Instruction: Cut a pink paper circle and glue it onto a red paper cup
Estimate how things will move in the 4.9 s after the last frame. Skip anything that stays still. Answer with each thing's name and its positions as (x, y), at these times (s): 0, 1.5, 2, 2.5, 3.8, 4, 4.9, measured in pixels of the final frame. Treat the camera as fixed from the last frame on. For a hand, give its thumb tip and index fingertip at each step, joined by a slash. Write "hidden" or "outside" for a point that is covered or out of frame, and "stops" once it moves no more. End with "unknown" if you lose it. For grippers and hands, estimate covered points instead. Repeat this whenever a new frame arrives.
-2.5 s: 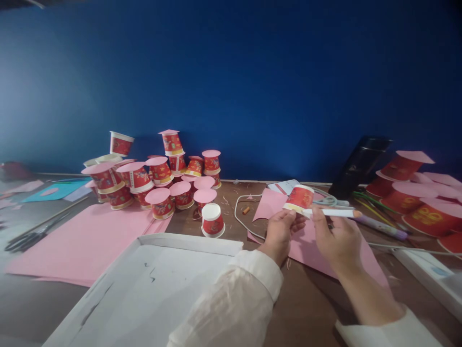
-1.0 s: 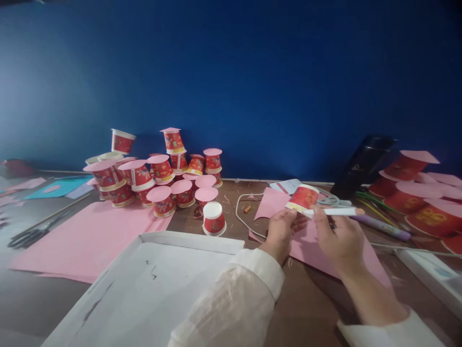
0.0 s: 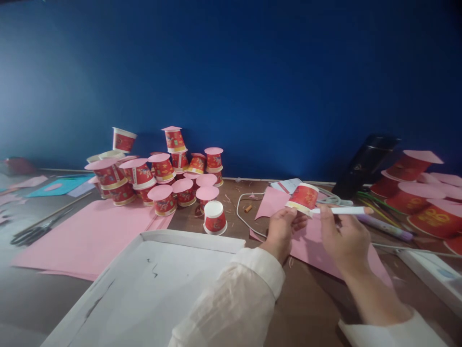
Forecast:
red paper cup with yellow band: (303, 199) (304, 199) (317, 202) (302, 197) stops
white marker with orange end: (342, 210) (349, 214) (337, 215) (356, 212) (333, 212) (337, 212) (337, 213)
right hand: (322, 208)/(321, 208) (333, 206)/(330, 199) (319, 202)/(315, 203) (341, 202)/(346, 194) (315, 208)/(311, 205) (316, 208)/(314, 206) (317, 209)/(315, 208)

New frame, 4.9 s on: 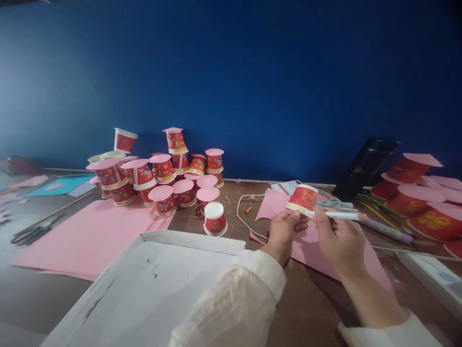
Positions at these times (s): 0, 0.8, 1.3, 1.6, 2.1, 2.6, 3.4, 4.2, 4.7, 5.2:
red paper cup with yellow band: (302, 200) (278, 186) (277, 189) (278, 189) (282, 188) (295, 189) stops
white marker with orange end: (337, 215) (351, 218) (340, 221) (328, 223) (325, 225) (328, 221) (332, 218) (329, 218) (334, 218) (330, 219)
left hand: (304, 210)/(303, 214) (283, 198)/(283, 200) (283, 198)/(282, 202) (284, 199)/(281, 202) (287, 198)/(283, 203) (297, 201)/(297, 206) (300, 202)/(299, 207) (300, 204)/(300, 209) (296, 202)/(296, 206) (297, 204)/(297, 207)
right hand: (317, 211)/(315, 210) (336, 209)/(333, 199) (328, 210)/(326, 198) (316, 214)/(316, 201) (313, 219)/(313, 206) (315, 216)/(315, 202) (313, 213)/(309, 207) (312, 213)/(307, 207) (317, 212)/(312, 205) (312, 213)/(307, 205)

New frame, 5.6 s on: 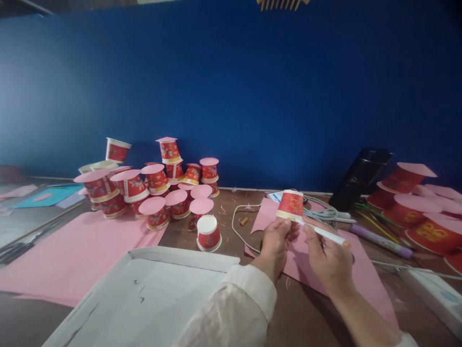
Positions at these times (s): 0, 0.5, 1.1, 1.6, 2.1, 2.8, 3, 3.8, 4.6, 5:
red paper cup with yellow band: (291, 205) (289, 205) (286, 202) (281, 202) (288, 203) stops
white marker with orange end: (323, 233) (328, 233) (335, 234) (330, 233) (334, 238) (320, 236) (320, 236) (322, 236) (328, 237) (323, 236)
left hand: (295, 218)/(293, 220) (295, 216)/(295, 222) (294, 217)/(292, 221) (285, 215)/(286, 218) (287, 217)/(288, 216) (292, 219)/(291, 220) (292, 219)/(290, 221) (291, 218)/(290, 221) (288, 217)/(287, 217) (291, 218)/(289, 220)
right hand: (308, 227)/(303, 219) (310, 226)/(305, 219) (320, 220)/(321, 214) (318, 225)/(316, 212) (317, 227)/(313, 220) (306, 228)/(303, 222) (306, 228)/(303, 222) (308, 229)/(302, 225) (312, 228)/(307, 221) (308, 229)/(305, 223)

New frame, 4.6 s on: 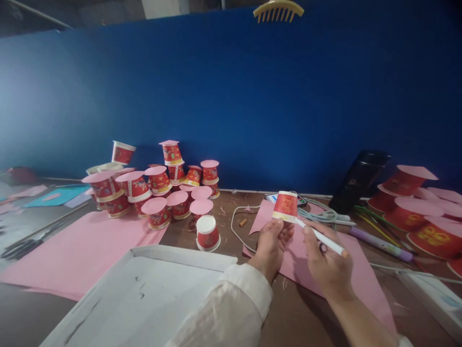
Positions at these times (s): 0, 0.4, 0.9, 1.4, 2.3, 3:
red paper cup with yellow band: (286, 206) (288, 206) (289, 207) (290, 209) (321, 229) (323, 232)
white marker with orange end: (323, 238) (318, 237) (319, 235) (326, 235) (358, 238) (362, 243)
left hand: (284, 218)/(284, 219) (288, 219)/(287, 221) (288, 219)/(286, 223) (294, 221)/(294, 224) (323, 253)/(332, 254) (302, 229)/(306, 234)
right hand: (307, 229)/(304, 222) (304, 230)/(301, 224) (304, 229)/(300, 224) (312, 226)/(307, 220) (343, 217)/(332, 219) (345, 219)/(332, 216)

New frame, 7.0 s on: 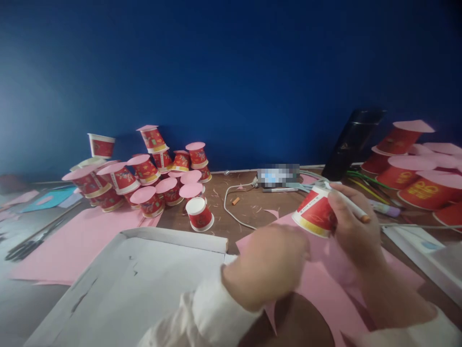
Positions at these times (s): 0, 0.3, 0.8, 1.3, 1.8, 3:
red paper cup with yellow band: (316, 212) (296, 234) (291, 247) (274, 255) (264, 265) (262, 263)
white marker with orange end: (348, 202) (328, 224) (323, 240) (300, 245) (285, 252) (283, 251)
left hand: (292, 247)/(291, 250) (248, 247)/(253, 251) (250, 252)/(260, 248) (235, 223)/(248, 218) (240, 231)/(252, 225) (246, 243)/(261, 236)
right hand: (329, 192)/(329, 185) (301, 227)/(309, 203) (295, 242)/(301, 215) (273, 257)/(277, 224) (266, 270)/(262, 238) (266, 265)/(262, 236)

